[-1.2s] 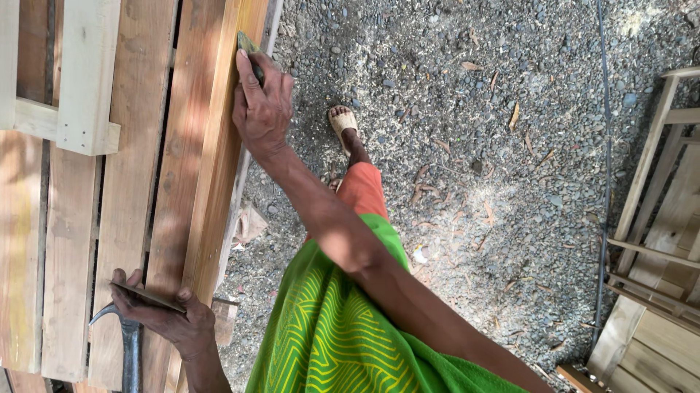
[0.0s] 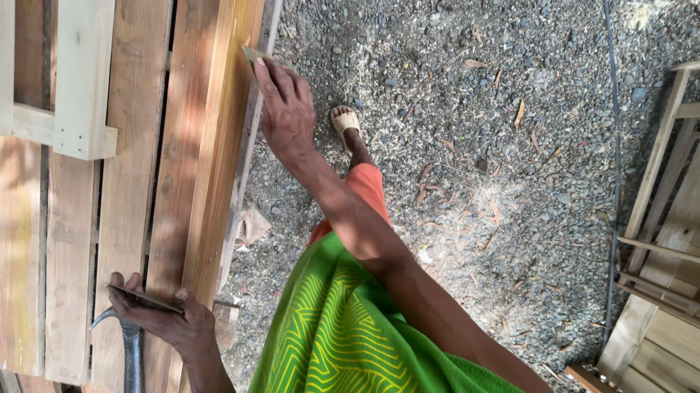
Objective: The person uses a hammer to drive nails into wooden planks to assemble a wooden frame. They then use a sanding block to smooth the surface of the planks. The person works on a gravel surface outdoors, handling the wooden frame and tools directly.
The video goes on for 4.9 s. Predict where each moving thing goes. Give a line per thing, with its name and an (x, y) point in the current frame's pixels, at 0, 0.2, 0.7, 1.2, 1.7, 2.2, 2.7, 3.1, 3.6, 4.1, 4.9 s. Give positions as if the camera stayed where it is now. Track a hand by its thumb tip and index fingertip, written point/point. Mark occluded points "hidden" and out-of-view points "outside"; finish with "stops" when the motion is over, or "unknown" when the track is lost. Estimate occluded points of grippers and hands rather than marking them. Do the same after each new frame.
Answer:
small gray putty scraper: (260, 59) (253, 50) (259, 46) (258, 60) (258, 48) (241, 44) (246, 43) (239, 35) (263, 27) (244, 23) (240, 16)
wide dark metal scraper: (147, 298) (148, 294) (147, 291) (147, 291) (139, 292) (138, 287) (137, 286) (138, 285) (135, 284) (140, 289) (139, 290)
left hand: (182, 286)/(114, 287) (181, 284)/(115, 285) (179, 278)/(113, 280) (179, 282)/(116, 281) (171, 281)/(109, 279) (169, 276)/(107, 274) (168, 277)/(106, 275) (167, 278)/(109, 275) (166, 281)/(105, 278) (171, 280)/(112, 278) (169, 280)/(111, 279)
right hand: (271, 89)/(260, 60) (260, 84)/(246, 55) (249, 74)/(236, 39) (254, 90)/(235, 63) (265, 80)/(234, 51) (237, 77)/(220, 39) (242, 77)/(227, 36) (233, 68)/(222, 20) (263, 72)/(260, 34) (247, 62)/(241, 22) (244, 56)/(236, 15)

